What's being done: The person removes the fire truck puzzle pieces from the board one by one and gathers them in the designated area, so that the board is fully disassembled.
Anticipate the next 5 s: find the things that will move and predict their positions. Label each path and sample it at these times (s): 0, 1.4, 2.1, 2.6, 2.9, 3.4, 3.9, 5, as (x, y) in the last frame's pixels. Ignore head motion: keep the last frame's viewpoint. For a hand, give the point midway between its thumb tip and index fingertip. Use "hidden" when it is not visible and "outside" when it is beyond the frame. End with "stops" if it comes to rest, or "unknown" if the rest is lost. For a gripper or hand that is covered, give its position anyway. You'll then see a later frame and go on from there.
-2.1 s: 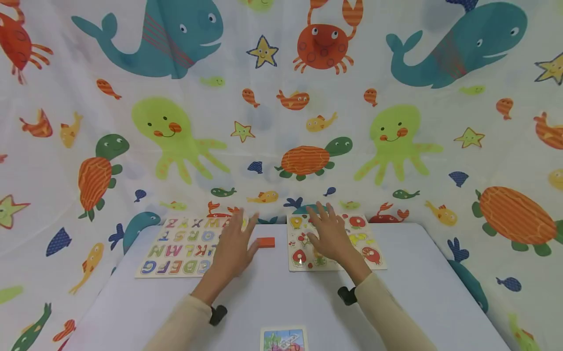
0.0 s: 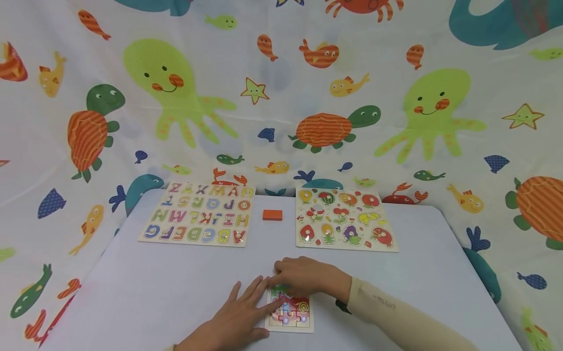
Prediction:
blue and green corner jigsaw piece: (276, 291) (279, 287) (279, 284) (324, 268) (324, 269) hidden hidden (324, 267)
blue and green edge jigsaw piece: (292, 295) (292, 295) (292, 295) (292, 295) (292, 295) (292, 295) (292, 295) (290, 283)
right hand: (271, 296) (270, 287) (273, 282) (318, 267) (316, 267) (285, 291) stops

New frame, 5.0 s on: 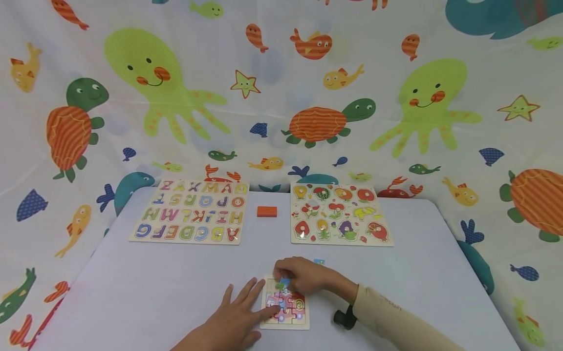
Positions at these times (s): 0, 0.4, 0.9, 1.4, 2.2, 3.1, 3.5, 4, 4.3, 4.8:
blue and green edge jigsaw piece: (283, 284) (283, 283) (281, 284) (284, 283) (292, 270) (338, 265) stops
blue corner jigsaw piece with ladder: (299, 286) (299, 286) (299, 286) (299, 286) (299, 286) (299, 286) (299, 286) (297, 286) (298, 284) (304, 275)
right hand: (279, 286) (278, 286) (278, 288) (279, 287) (288, 270) (333, 265) (295, 282) (288, 290) (289, 289) (300, 276)

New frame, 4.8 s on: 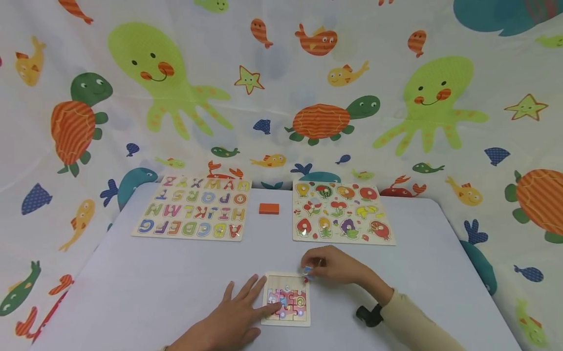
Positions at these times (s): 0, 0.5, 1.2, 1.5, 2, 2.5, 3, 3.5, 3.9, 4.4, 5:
blue corner jigsaw piece with ladder: (306, 272) (359, 264) stops
jigsaw piece with truck windshield: (274, 296) (274, 296) (274, 296) (274, 296) (273, 296) (274, 296) (277, 291) (284, 282) (319, 281) (321, 280) hidden
right hand: (301, 274) (354, 263) (334, 263) (276, 292) (271, 298) (268, 300) (267, 297) (281, 279) (317, 279) (319, 281) (298, 284)

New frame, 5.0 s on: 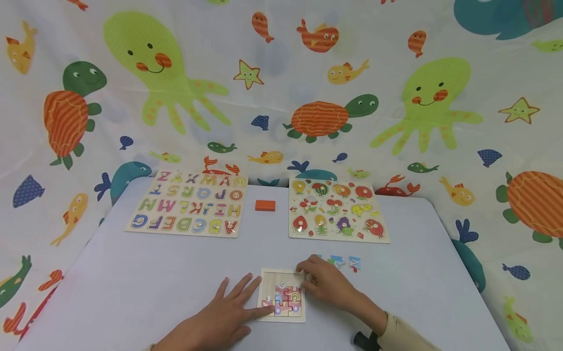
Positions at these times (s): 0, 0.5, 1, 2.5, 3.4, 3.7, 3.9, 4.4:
red and blue center jigsaw piece: (281, 294) (281, 292) (281, 291) (337, 280) hidden hidden hidden hidden
right hand: (294, 280) (274, 294) (276, 291) (332, 278) (285, 294) (285, 298) (284, 298) (294, 291)

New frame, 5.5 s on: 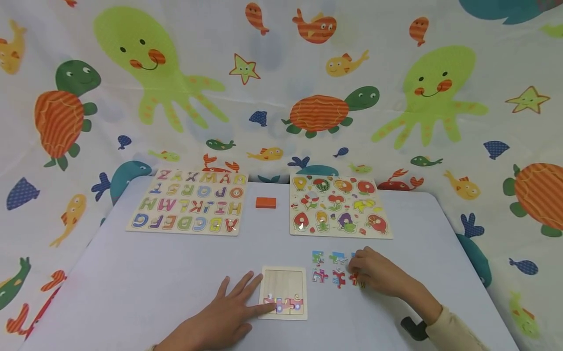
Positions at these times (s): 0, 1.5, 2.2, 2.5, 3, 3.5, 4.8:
corner jigsaw piece with truck bumper: (269, 302) (269, 302) (271, 303) (270, 303) (271, 302) (272, 302) (318, 295)
right hand: (347, 280) (266, 309) (264, 305) (265, 305) (267, 303) (267, 302) (312, 293)

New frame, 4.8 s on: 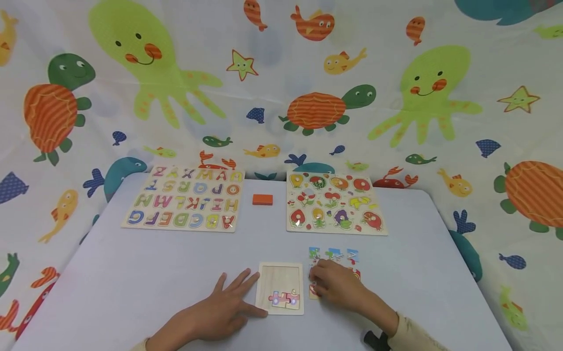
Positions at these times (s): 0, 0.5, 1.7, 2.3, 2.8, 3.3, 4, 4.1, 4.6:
red edge jigsaw piece with wheel: (279, 300) (278, 300) (281, 301) (334, 292) (332, 291) hidden hidden hidden hidden
right hand: (308, 288) (277, 298) (277, 304) (332, 297) (325, 293) (303, 292) (286, 304) (285, 305) (290, 307)

